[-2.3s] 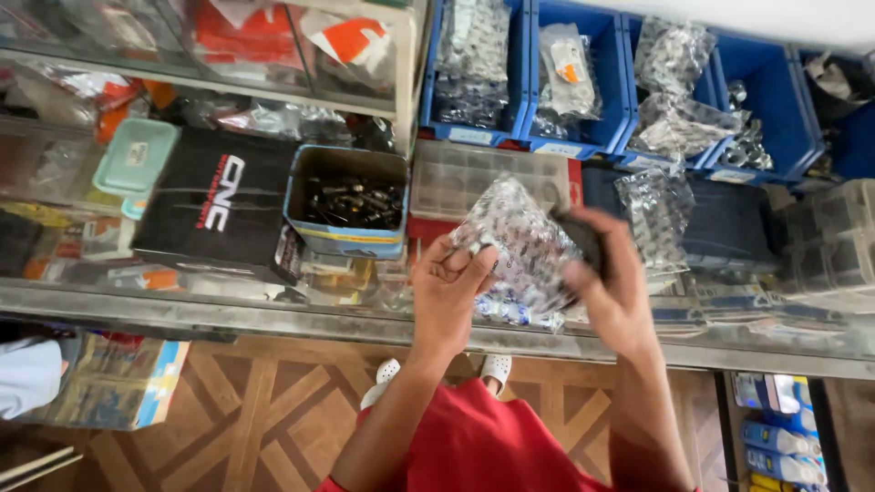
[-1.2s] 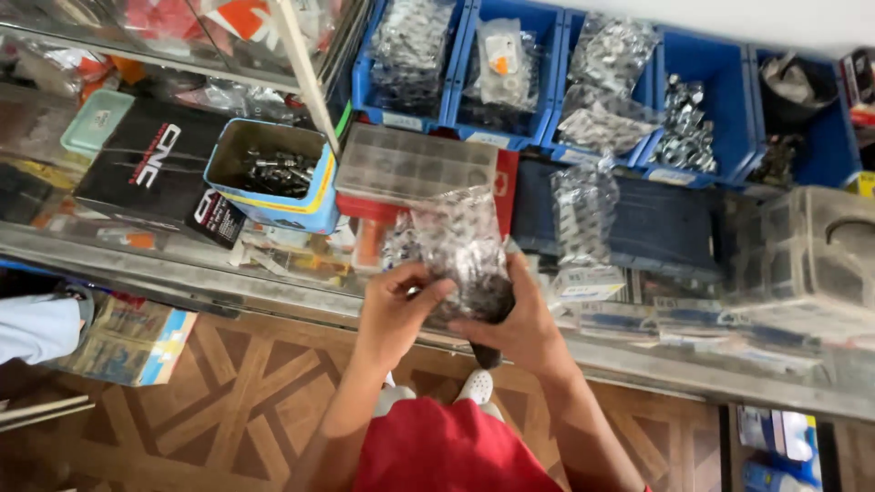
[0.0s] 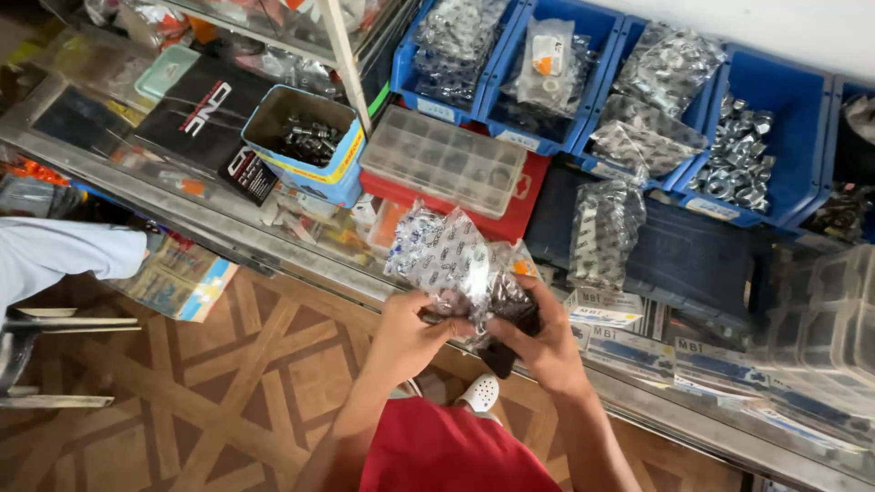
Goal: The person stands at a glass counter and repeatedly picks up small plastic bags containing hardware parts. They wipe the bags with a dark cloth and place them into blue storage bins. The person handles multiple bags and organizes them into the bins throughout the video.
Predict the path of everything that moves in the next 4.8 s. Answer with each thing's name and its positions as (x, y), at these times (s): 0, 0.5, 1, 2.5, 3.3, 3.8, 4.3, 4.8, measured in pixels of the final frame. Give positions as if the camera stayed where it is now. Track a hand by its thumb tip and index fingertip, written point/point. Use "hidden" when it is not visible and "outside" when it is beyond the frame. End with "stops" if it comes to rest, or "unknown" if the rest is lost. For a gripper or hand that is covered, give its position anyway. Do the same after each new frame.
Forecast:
clear parts bag with grey print: (461, 273) (474, 266) (452, 280) (421, 267) (428, 262) (438, 256) (473, 275) (488, 307)
dark cloth: (509, 342) (469, 339) (494, 300) (473, 298) (433, 253) (464, 271) (475, 278) (500, 242)
left hand: (491, 329)/(447, 332) (448, 306)/(442, 284) (433, 326)/(424, 319) (412, 280)/(415, 274) (438, 302)/(445, 265) (430, 285)/(440, 251) (458, 313)/(474, 282) (476, 321)/(507, 281)
right hand: (487, 328)/(503, 289) (511, 267)/(508, 281) (476, 278)/(480, 281) (453, 263)/(460, 256) (422, 282)/(440, 217) (458, 307)/(462, 294) (478, 306)/(475, 283) (505, 263)/(500, 237)

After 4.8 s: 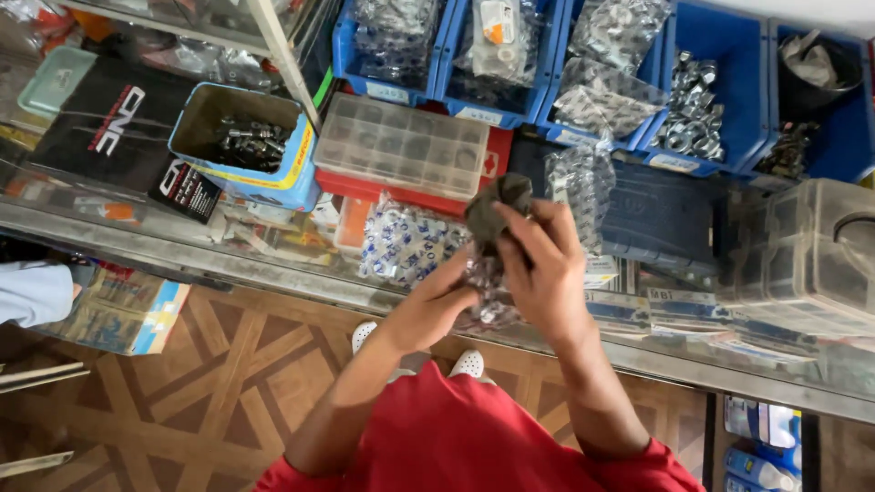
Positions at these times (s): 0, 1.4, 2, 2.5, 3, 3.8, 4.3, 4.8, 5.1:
clear parts bag with grey print: (488, 280) (416, 169) (442, 169) (436, 199) (407, 178) (410, 187) (380, 159) (411, 166) (456, 157)
dark cloth: (496, 212) (434, 196) (484, 232) (452, 185) (422, 242) (417, 230) (476, 248) (502, 234) (508, 240)
left hand: (478, 296)/(504, 251) (402, 172)/(410, 170) (428, 200)/(400, 127) (431, 201)/(457, 206) (404, 200)/(406, 157) (387, 212)/(433, 184) (321, 141)/(394, 117) (407, 176)/(400, 128) (433, 155)/(411, 111)
right hand: (503, 232)/(495, 206) (420, 203)/(417, 184) (442, 236)/(436, 221) (412, 220)/(443, 155) (391, 241)/(401, 167) (373, 267)/(400, 165) (503, 230)/(493, 218) (544, 199)/(547, 179) (462, 202)/(467, 177)

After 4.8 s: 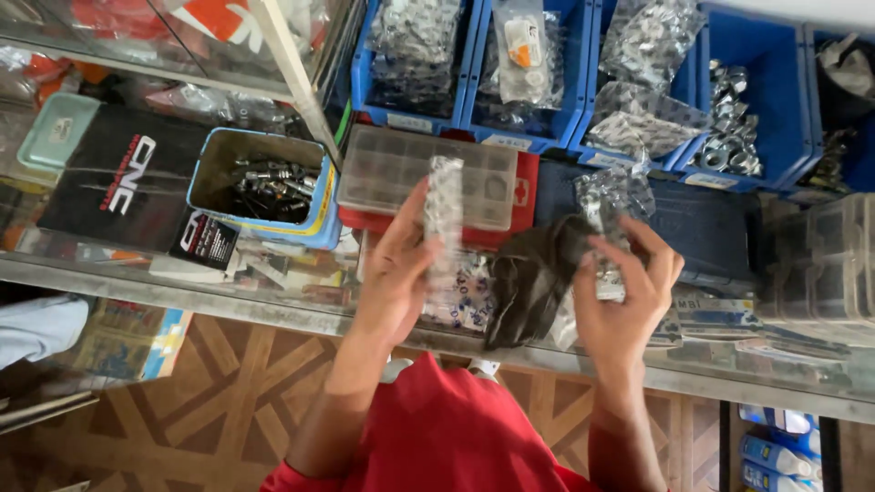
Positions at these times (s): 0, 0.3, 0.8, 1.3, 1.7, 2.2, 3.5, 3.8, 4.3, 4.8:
clear parts bag with grey print: (443, 230) (493, 219) (482, 228) (533, 174) (544, 134) (540, 92) (551, 69) (553, 69) (541, 74) (561, 65)
left hand: (442, 245)/(427, 184) (473, 227)/(441, 171) (474, 234)/(456, 203) (509, 196)/(512, 174) (523, 153)/(517, 146) (543, 154)/(518, 119) (532, 140)/(522, 94) (537, 140)/(521, 94) (535, 74)/(523, 42) (544, 41)/(525, 14)
right hand: (587, 256)/(590, 237) (499, 263)/(503, 235) (481, 294)/(500, 224) (560, 207)/(568, 163) (542, 215)/(582, 104) (554, 171)/(582, 76) (551, 163)/(593, 24) (554, 157)/(615, 14) (549, 160)/(583, 74) (587, 140)/(595, 88)

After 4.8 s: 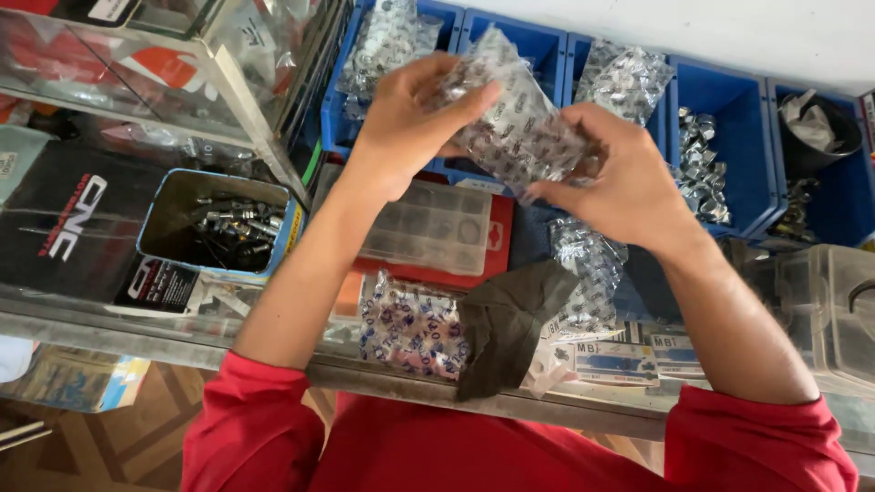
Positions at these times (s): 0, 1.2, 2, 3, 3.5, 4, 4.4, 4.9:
clear parts bag with grey print: (514, 116) (502, 95) (512, 75) (485, 111) stops
dark cloth: (509, 323) (509, 323) (509, 323) (495, 320) (480, 329) (497, 344) (565, 313) (427, 319)
parts bag with blue lettering: (414, 328) (414, 328) (414, 328) (414, 328) (415, 321) (440, 286) (462, 288) (443, 264)
left hand: (488, 99)/(477, 68) (487, 58)/(497, 38) (485, 90)/(506, 50) (399, 313)/(370, 281) (380, 292)/(382, 285) (393, 291)/(370, 240) (421, 295)/(421, 290) (398, 273)/(403, 248)
right hand: (540, 190)/(545, 141) (475, 147)/(542, 126) (506, 119)/(518, 77) (504, 304)/(486, 289) (459, 336)/(457, 296) (468, 311)/(470, 308) (593, 311)/(605, 263) (431, 337)/(410, 297)

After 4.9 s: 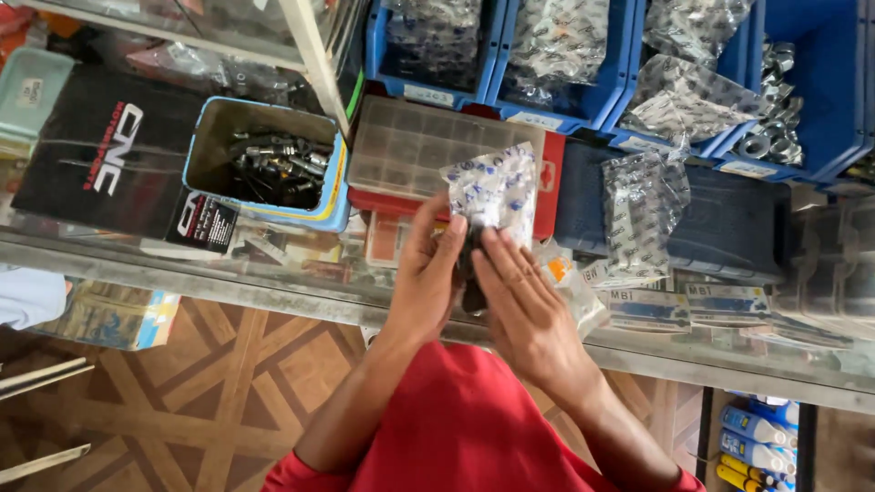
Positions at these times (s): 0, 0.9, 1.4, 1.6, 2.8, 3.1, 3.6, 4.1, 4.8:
dark cloth: (474, 271) (460, 256) (539, 187) (480, 254) (489, 243) (555, 221) (510, 281) (465, 280) (545, 276)
parts bag with blue lettering: (494, 212) (494, 201) (519, 254) (515, 211) (519, 208) (522, 263) (509, 219) (494, 219) (453, 197)
left hand: (451, 223)/(455, 195) (411, 212)/(443, 176) (505, 244)/(492, 184) (467, 210)/(468, 165) (430, 218)/(458, 183) (485, 258)/(471, 209) (514, 261)/(527, 217) (403, 218)/(487, 202) (377, 185)/(475, 112)
right hand: (495, 294)/(473, 251) (470, 270)/(459, 244) (549, 200)/(550, 168) (495, 267)/(491, 247) (495, 263)/(482, 236) (563, 231)/(561, 206) (519, 293)/(512, 248) (488, 301)/(458, 275) (553, 303)/(537, 279)

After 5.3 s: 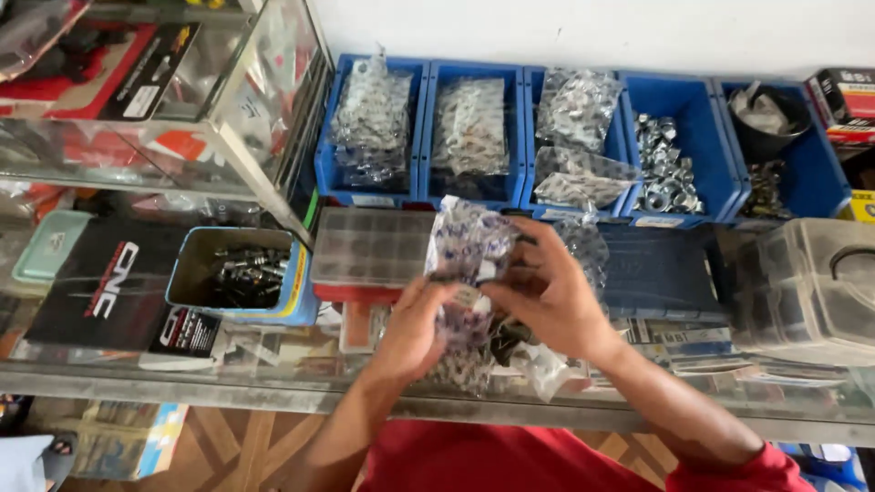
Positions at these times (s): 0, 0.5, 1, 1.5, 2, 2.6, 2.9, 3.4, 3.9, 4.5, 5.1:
dark cloth: (510, 339) (510, 339) (510, 339) (510, 339) (510, 339) (510, 339) (510, 339) (489, 325) (468, 334) (457, 351) (388, 351)
parts bag with blue lettering: (469, 262) (476, 233) (472, 93) (473, 99) (472, 100) (458, 170) stops
clear parts bag with grey print: (462, 364) (462, 364) (462, 364) (462, 364) (462, 364) (462, 364) (462, 364) (462, 364) (418, 336) (399, 332) (362, 329)
left hand: (466, 290)/(474, 284) (470, 222)/(478, 227) (452, 93)/(435, 82) (461, 121)/(458, 92) (476, 137)/(467, 99) (467, 169)/(475, 130) (483, 159)/(468, 108) (430, 361)/(378, 308) (417, 360)/(376, 307) (431, 358)/(435, 336) (376, 313)/(387, 305)
right hand: (488, 293)/(506, 216) (486, 290)/(520, 178) (485, 138)/(495, 76) (500, 124)/(498, 89) (508, 134)/(505, 94) (506, 189)/(502, 135) (497, 171)/(496, 133) (516, 339)/(505, 316) (482, 348)/(457, 314) (451, 338)/(448, 329) (435, 397)/(397, 379)

